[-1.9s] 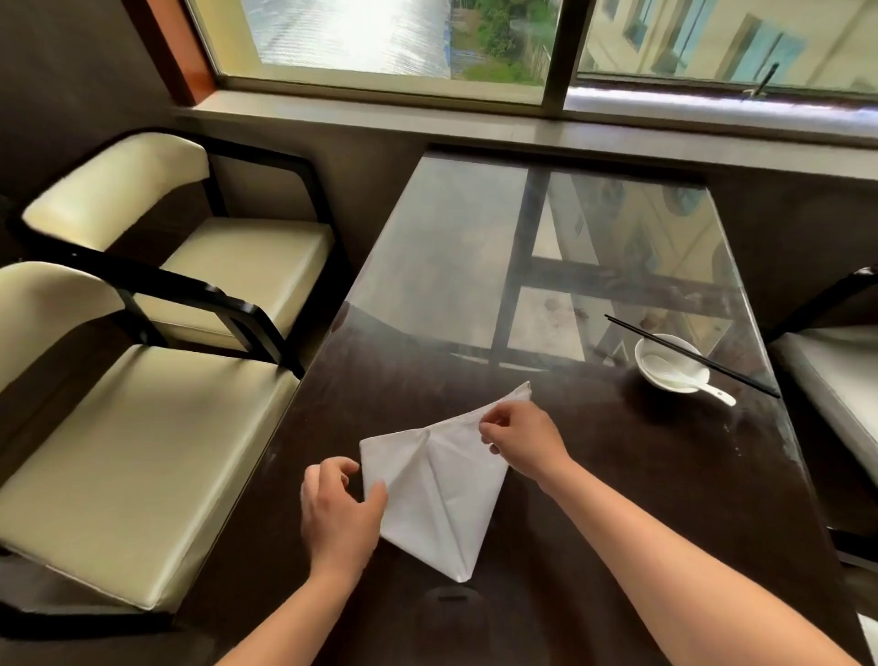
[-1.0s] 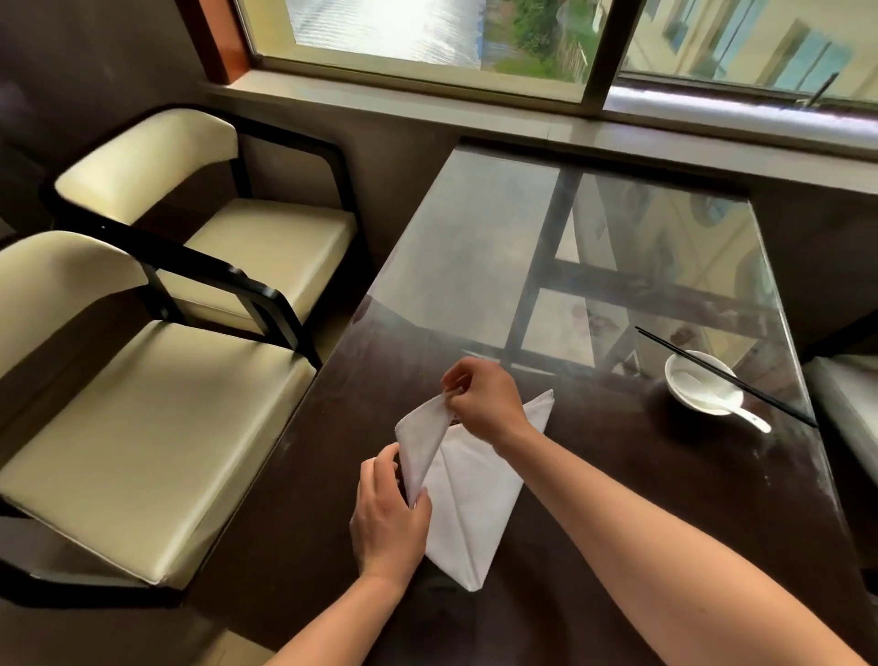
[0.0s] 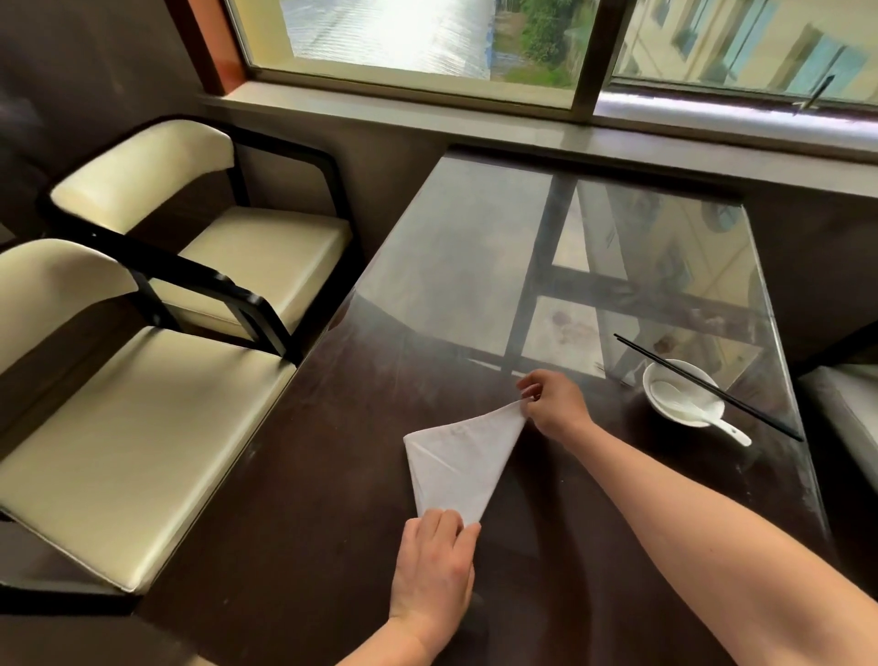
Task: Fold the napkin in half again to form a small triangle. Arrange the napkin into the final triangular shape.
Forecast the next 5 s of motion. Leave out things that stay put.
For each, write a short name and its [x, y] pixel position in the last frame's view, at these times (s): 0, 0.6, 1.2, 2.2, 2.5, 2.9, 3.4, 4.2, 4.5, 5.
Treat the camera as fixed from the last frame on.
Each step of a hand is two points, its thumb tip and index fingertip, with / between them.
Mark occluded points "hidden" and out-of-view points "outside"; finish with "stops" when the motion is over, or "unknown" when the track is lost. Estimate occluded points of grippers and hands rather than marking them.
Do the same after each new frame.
white cloth napkin: [462, 460] [452, 454] [453, 470] [446, 470] [448, 471] [446, 472] stops
left hand: [467, 579]/[475, 543] [413, 548]/[435, 527] [362, 521]/[368, 504] [402, 551]/[402, 501] [403, 556]/[395, 493] [407, 564]/[391, 497] [349, 504]/[346, 492] [396, 558]/[370, 494] [375, 540]/[349, 478] [354, 549]/[348, 505]
right hand: [532, 409]/[516, 393] [520, 440]/[517, 434] [536, 510]/[535, 496] [551, 501]/[551, 503] [582, 495]/[574, 491] [500, 534]/[527, 473] [505, 533]/[523, 481] stops

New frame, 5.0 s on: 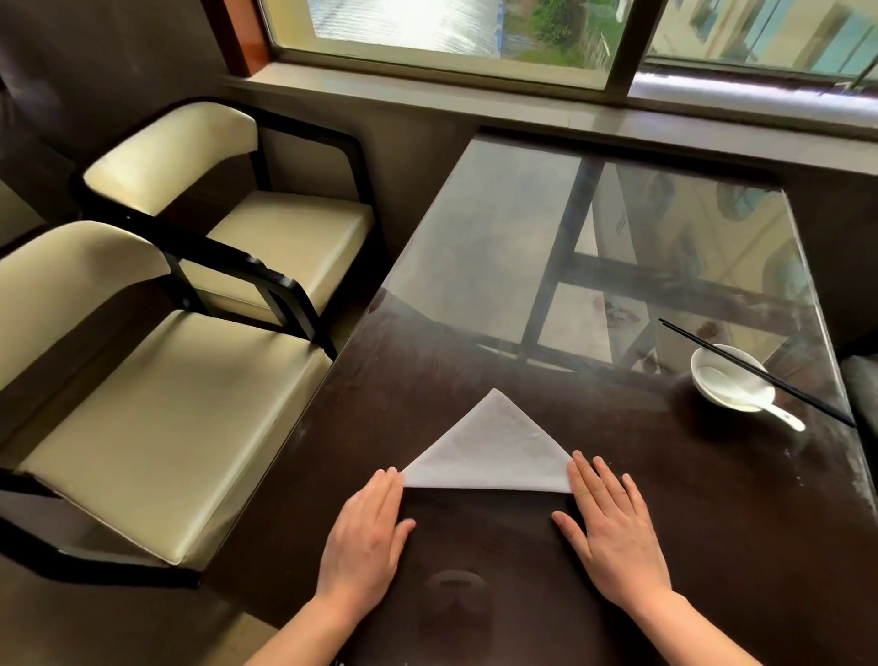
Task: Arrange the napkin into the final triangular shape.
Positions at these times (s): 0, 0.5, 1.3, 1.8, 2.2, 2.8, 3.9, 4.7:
left hand: [411, 525]/[401, 482] [394, 486]/[399, 476] [437, 543]/[413, 477] [463, 520]/[437, 455] [464, 521]/[436, 462] [465, 520]/[436, 461] [495, 440]/[475, 389] [446, 507]/[422, 456]
right hand: [560, 513]/[575, 466] [560, 511]/[574, 467] [559, 515]/[574, 468] [533, 498]/[556, 445] [450, 459]/[471, 398] [485, 453]/[516, 399] [533, 508]/[568, 458] [444, 504]/[458, 432]

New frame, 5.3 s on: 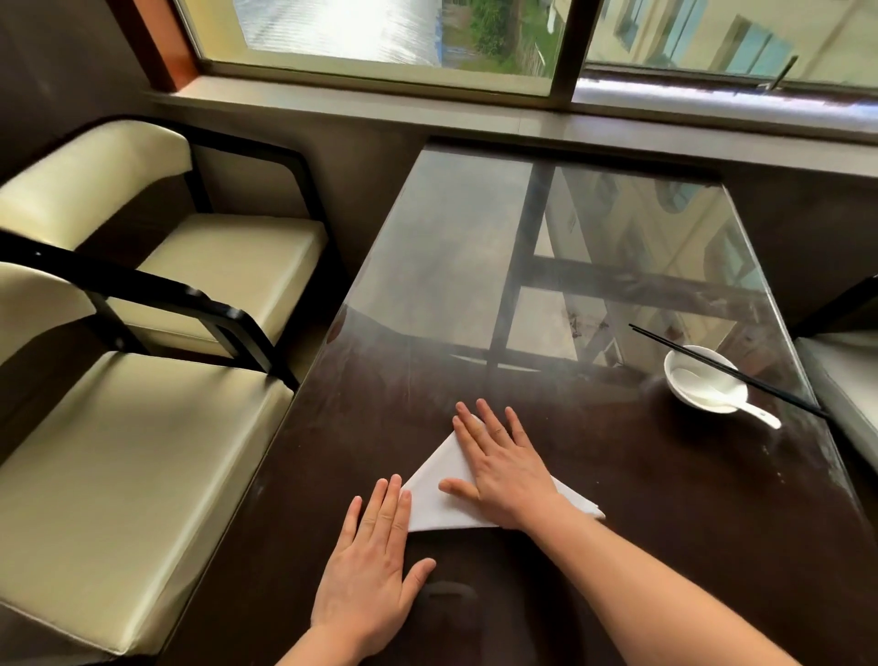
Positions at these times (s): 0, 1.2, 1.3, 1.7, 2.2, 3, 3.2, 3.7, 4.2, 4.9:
white cloth napkin: [477, 485] [481, 484] [480, 483] [481, 484] [481, 484] [485, 493] [493, 503] [542, 506] [607, 512] [686, 528]
left hand: [429, 556]/[400, 496] [430, 557]/[402, 494] [430, 557]/[401, 494] [424, 555]/[404, 497] [414, 551]/[412, 511] [406, 524]/[389, 511] [402, 526]/[399, 538] [446, 515]/[447, 523] [503, 510]/[505, 518] [581, 509]/[584, 515]
right hand: [442, 477]/[457, 412] [591, 504]/[589, 500] [590, 507]/[588, 503] [577, 495]/[580, 500] [580, 510]/[590, 511] [577, 524]/[586, 525] [588, 539]/[601, 537] [639, 551]/[647, 553] [705, 574]/[717, 581] [793, 595]/[800, 602]

